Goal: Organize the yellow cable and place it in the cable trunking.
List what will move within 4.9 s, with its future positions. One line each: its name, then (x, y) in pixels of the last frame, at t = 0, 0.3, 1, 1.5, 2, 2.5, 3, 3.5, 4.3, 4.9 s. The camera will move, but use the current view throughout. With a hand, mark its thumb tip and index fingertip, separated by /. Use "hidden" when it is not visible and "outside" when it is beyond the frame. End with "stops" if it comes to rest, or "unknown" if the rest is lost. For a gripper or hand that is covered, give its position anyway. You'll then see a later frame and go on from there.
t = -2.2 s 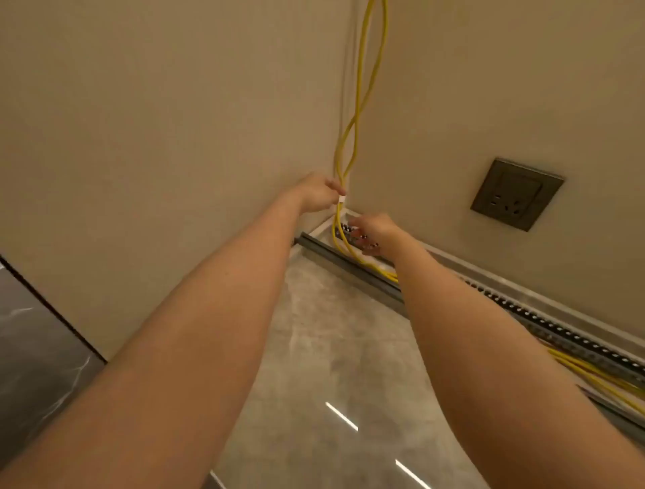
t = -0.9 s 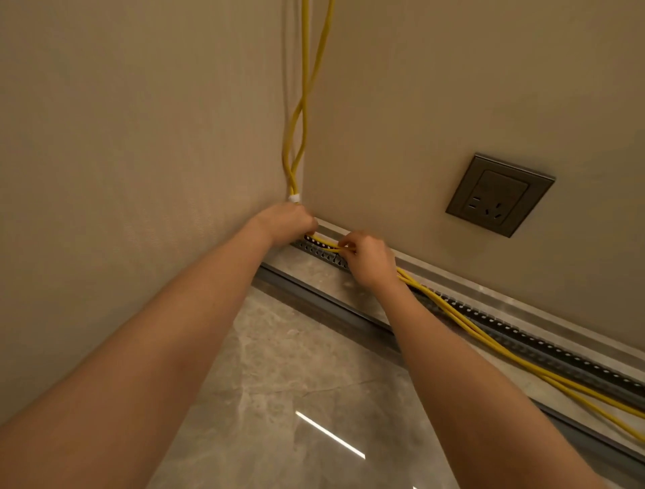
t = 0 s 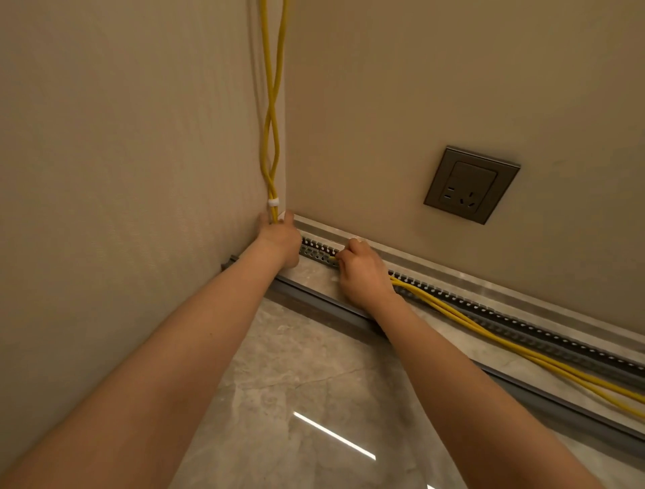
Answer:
yellow cable: (428, 297) (440, 304) (458, 311) (463, 308) (417, 286) (502, 319) (523, 328) (546, 336) (497, 322) (505, 325)
left hand: (285, 248)/(287, 234) (336, 257)/(331, 253) (335, 265)/(334, 258) (369, 275)/(364, 269) (372, 284)/(367, 276) (377, 292)/(377, 271) (434, 304)/(427, 288) (434, 314)/(428, 282) (467, 332)/(459, 313) (472, 333)/(460, 310)
right hand: (341, 258)/(339, 254) (346, 266)/(341, 259) (381, 273)/(376, 267) (382, 290)/(372, 276) (441, 290)/(428, 285) (441, 312)/(431, 288) (466, 316)/(444, 295) (479, 336)/(473, 314) (527, 347)/(509, 314) (546, 361)/(516, 325)

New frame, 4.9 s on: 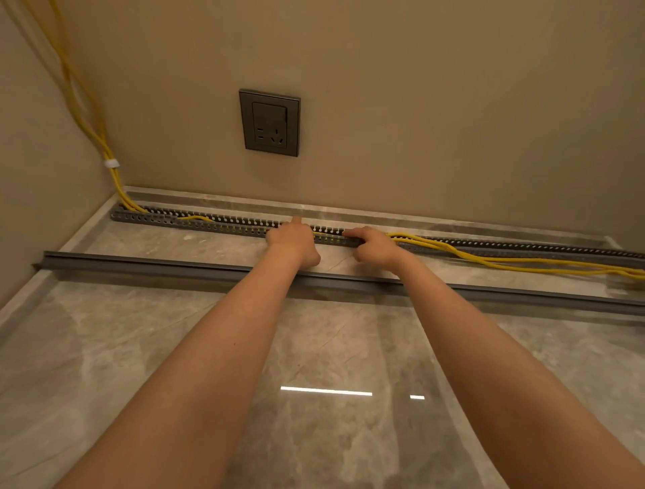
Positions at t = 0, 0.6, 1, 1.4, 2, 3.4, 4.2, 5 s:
yellow cable: (333, 235) (359, 238) (364, 240) (332, 235) (406, 242) (450, 243) (409, 244) (403, 242)
left hand: (308, 248)/(301, 234) (313, 255)/(302, 235) (324, 253)/(321, 222) (378, 260)/(380, 235) (383, 252)/(380, 238) (410, 253)/(410, 244) (458, 263)/(453, 247) (464, 261)/(452, 253)
right hand: (362, 252)/(344, 234) (381, 261)/(384, 243) (390, 252)/(382, 249) (398, 264)/(378, 241) (437, 258)/(426, 246) (483, 242)/(470, 235) (501, 260)/(481, 243) (518, 276)/(505, 241)

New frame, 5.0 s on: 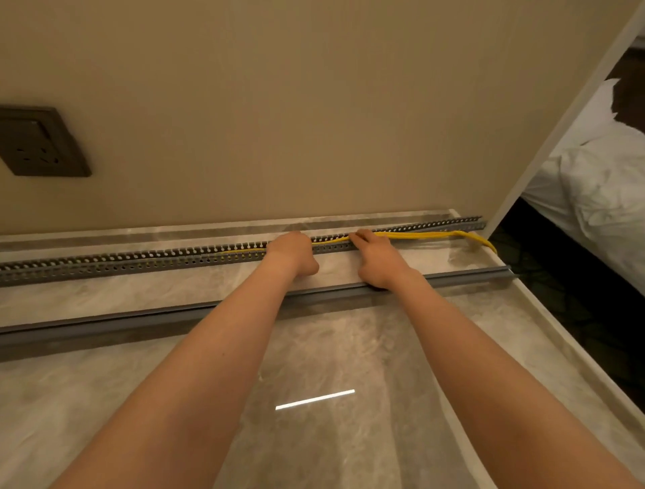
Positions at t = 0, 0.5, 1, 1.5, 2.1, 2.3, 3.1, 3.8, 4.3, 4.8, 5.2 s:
yellow cable: (247, 251) (261, 249) (267, 247) (266, 247) (274, 247) (275, 247) (284, 246) (292, 244) (302, 241) (313, 245) (306, 244)
grey slotted cable trunking: (176, 259) (176, 259) (176, 259) (176, 259) (176, 259) (176, 259) (176, 259) (222, 256) (240, 254) (260, 253) (263, 252)
left hand: (309, 260)/(302, 252) (337, 250)/(330, 242) (348, 251)/(345, 241) (352, 245)/(345, 242) (390, 246)/(383, 238) (390, 244)/(384, 241) (426, 233)/(426, 226) (421, 229)/(426, 223) (449, 230)/(444, 227) (445, 225)/(446, 224) (434, 223)/(435, 220)
right hand: (364, 264)/(352, 231) (353, 258)/(353, 245) (402, 242)/(383, 226) (405, 248)/(394, 239) (448, 229)/(430, 218) (456, 219)/(441, 217) (462, 232)/(442, 219) (479, 219)/(464, 215) (478, 233)/(479, 216) (487, 220)/(489, 210) (488, 216)/(485, 218)

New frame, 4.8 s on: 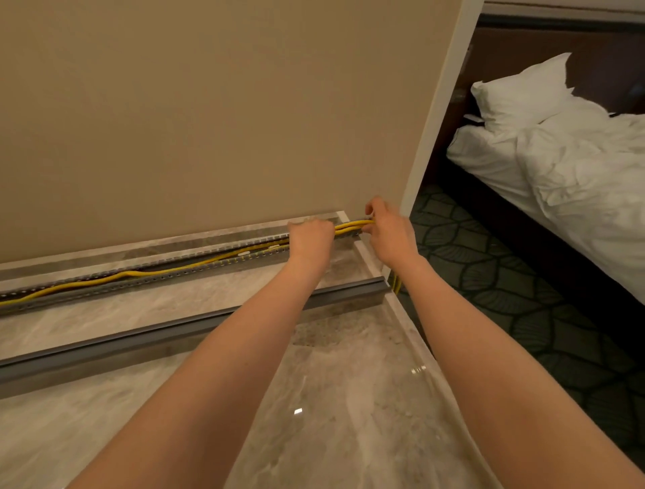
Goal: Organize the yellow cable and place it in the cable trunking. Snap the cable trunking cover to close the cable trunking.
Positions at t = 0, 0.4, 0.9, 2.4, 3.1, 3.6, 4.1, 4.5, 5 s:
yellow cable: (146, 274) (142, 273) (136, 270) (385, 260) stops
long grey trunking cover: (116, 344) (116, 344) (116, 344) (99, 333) (108, 290) (130, 263) (132, 273) (135, 265) (125, 271)
left hand: (311, 234)/(319, 232) (303, 232)/(311, 228) (305, 229)/(325, 215) (317, 290)/(299, 280) (308, 248)/(305, 226) (305, 223)/(300, 215) (304, 241)/(306, 213) (310, 251)/(312, 220) (316, 242)/(311, 216)
right hand: (365, 223)/(368, 211) (370, 218)/(367, 220) (357, 233)/(345, 217) (352, 278)/(350, 264) (366, 215)/(365, 226) (357, 202)/(366, 209) (358, 205)/(356, 212) (374, 210)/(369, 223) (369, 211)/(368, 225)

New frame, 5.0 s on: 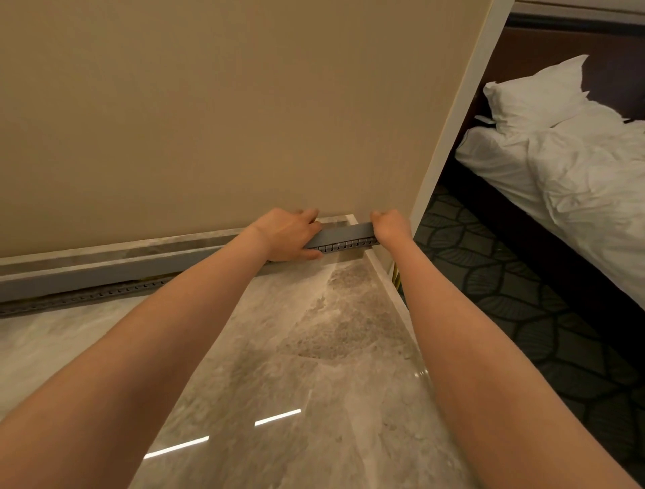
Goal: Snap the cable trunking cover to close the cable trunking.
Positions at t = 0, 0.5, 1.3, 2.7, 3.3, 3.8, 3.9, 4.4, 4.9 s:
grey slotted cable trunking: (121, 290) (121, 290) (143, 289) (122, 296) (123, 295) (128, 296) (126, 296) (123, 296) (130, 294)
long grey trunking cover: (126, 272) (150, 272) (148, 276) (127, 283) (123, 283) (123, 285) (121, 284) (122, 278) (129, 270)
left hand: (324, 247)/(319, 220) (368, 240)/(369, 215) (361, 226)/(359, 231) (319, 242)/(323, 225) (314, 246)/(320, 236) (325, 249)/(332, 236) (328, 248)/(336, 234) (322, 251)/(327, 243) (319, 250)/(322, 251)
right hand: (379, 216)/(378, 231) (381, 216)/(370, 224) (372, 224)/(372, 230) (384, 230)/(373, 237) (385, 221)/(366, 227) (397, 222)/(377, 231) (401, 219)/(387, 231) (397, 224)/(378, 233) (380, 235)/(368, 241)

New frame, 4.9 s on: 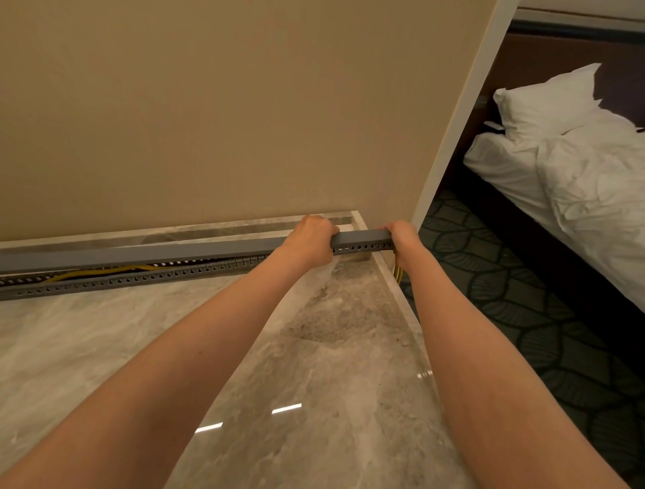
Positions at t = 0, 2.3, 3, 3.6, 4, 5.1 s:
grey slotted cable trunking: (146, 276) (151, 280) (156, 282) (171, 280) (175, 281) (168, 281)
long grey trunking cover: (146, 253) (151, 263) (155, 264) (171, 265) (175, 267) (169, 266)
left hand: (324, 242)/(327, 243) (328, 255)/(322, 244) (323, 257)/(320, 246) (342, 231)/(340, 248) (343, 235)/(339, 247) (323, 241)/(327, 247)
right hand: (383, 231)/(372, 236) (384, 222)/(380, 241) (378, 226)/(375, 244) (378, 226)/(377, 243) (382, 221)/(377, 236) (365, 216)/(379, 232)

